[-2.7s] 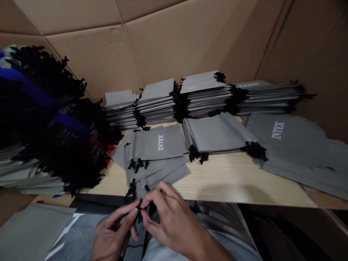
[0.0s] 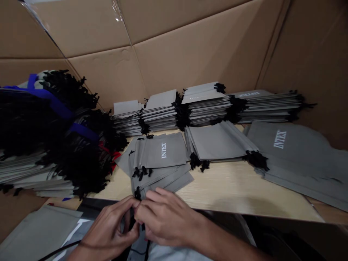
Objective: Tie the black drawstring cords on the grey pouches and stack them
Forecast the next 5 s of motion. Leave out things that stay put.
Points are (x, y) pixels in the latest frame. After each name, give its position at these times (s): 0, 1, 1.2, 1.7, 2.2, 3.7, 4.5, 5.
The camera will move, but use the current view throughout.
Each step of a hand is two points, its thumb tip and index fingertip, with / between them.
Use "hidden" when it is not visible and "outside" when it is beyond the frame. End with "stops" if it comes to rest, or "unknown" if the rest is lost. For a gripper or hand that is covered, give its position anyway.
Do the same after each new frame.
black drawstring cord: (134, 211) (130, 211) (129, 210) (130, 213) (132, 209) (125, 214) stops
left hand: (134, 224)/(140, 218) (130, 204)/(132, 211) (130, 203)/(131, 208) (127, 215)/(126, 200) (127, 213)/(131, 204) (129, 217)/(125, 212) (119, 224)/(120, 212) (116, 226)/(117, 219)
right hand: (142, 224)/(141, 219) (138, 215)/(134, 212) (137, 215)/(135, 211) (139, 213)/(135, 208) (140, 211)/(131, 205) (136, 209)/(133, 213) (134, 207)/(133, 211) (134, 207)/(131, 210)

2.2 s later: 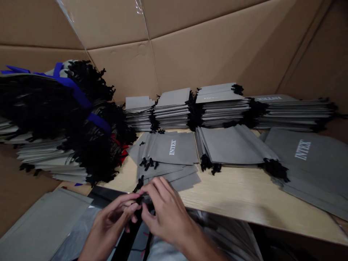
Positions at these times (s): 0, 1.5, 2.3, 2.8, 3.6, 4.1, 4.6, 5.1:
black drawstring cord: (140, 202) (133, 205) (135, 203) (134, 203) (138, 205) (137, 201) stops
left hand: (136, 204)/(138, 196) (136, 209)/(133, 203) (127, 214)/(128, 203) (125, 216)/(126, 209) (139, 213)/(137, 198) (133, 211)/(135, 204) (132, 213)/(132, 210) (133, 213)/(130, 209)
right hand: (148, 204)/(140, 197) (144, 202)/(141, 205) (142, 200)/(141, 204) (142, 200)/(140, 202) (144, 201)/(142, 204) (143, 202)/(143, 208) (138, 204)/(142, 211) (141, 202)/(142, 209)

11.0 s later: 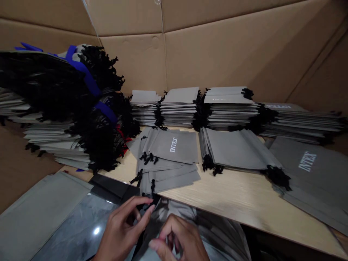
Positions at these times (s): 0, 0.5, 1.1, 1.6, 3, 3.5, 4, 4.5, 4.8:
left hand: (152, 209)/(152, 202) (152, 201)/(153, 199) (152, 204)/(154, 201) (151, 204)/(153, 200) (132, 196)/(137, 191) (138, 186)/(143, 181) (157, 192)/(156, 194) (151, 187)/(153, 192) (148, 182)/(149, 190)
right hand: (152, 236)/(160, 243) (161, 206)/(159, 201) (159, 207)/(155, 202) (158, 209)/(153, 208) (171, 176)/(174, 185) (158, 173)/(157, 170) (162, 177)/(157, 178) (157, 190)/(150, 187) (154, 186)/(148, 185)

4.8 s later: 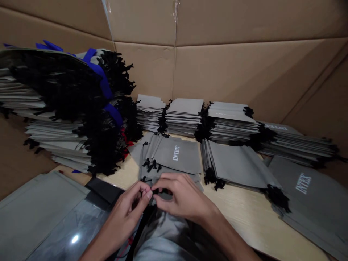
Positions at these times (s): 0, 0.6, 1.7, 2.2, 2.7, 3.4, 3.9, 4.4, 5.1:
black drawstring cord: (154, 191) (152, 190) (151, 193) (147, 195) (150, 194) (154, 193) (152, 195) (150, 198) hidden
black drawstring cord: (142, 184) (142, 184) (142, 184) (142, 184) (142, 184) (141, 186) (140, 186) (141, 188) (142, 192)
left hand: (151, 191)/(150, 199) (147, 193)/(148, 201) (151, 189)/(146, 203) (143, 192)/(138, 208) (149, 200)/(145, 208) (132, 192)/(132, 192) (136, 196)/(138, 189) (141, 191)/(140, 185) (142, 189)/(142, 190)
right hand: (157, 196)/(150, 194) (155, 196)/(151, 195) (151, 196)/(155, 196) (150, 203)/(145, 191) (153, 202)/(146, 192) (158, 200)/(147, 191) (149, 183)/(141, 182) (156, 187)/(145, 191) (148, 197)/(143, 184)

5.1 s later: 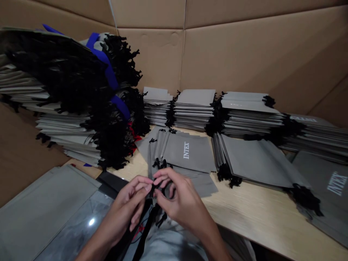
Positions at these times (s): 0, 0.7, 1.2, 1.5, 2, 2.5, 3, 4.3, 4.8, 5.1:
black drawstring cord: (153, 187) (157, 185) (161, 190) (163, 193) (163, 191) (160, 190) (162, 192) (162, 189) (159, 196) (159, 197)
left hand: (152, 184)/(152, 184) (154, 190)/(153, 187) (157, 195)/(158, 192) (156, 195)/(159, 194) (155, 199)/(159, 196) (157, 196)/(154, 197) (159, 194)/(156, 197) (157, 189)/(156, 190) (154, 188)/(158, 185) (157, 205)/(157, 195)
right hand: (158, 192)/(153, 179) (159, 191)/(158, 174) (164, 197)/(164, 175) (167, 199)/(163, 176) (171, 196)/(159, 189) (166, 193)/(158, 189) (171, 191)/(157, 183) (177, 202)/(165, 186) (180, 187)/(168, 184) (179, 187)/(171, 189)

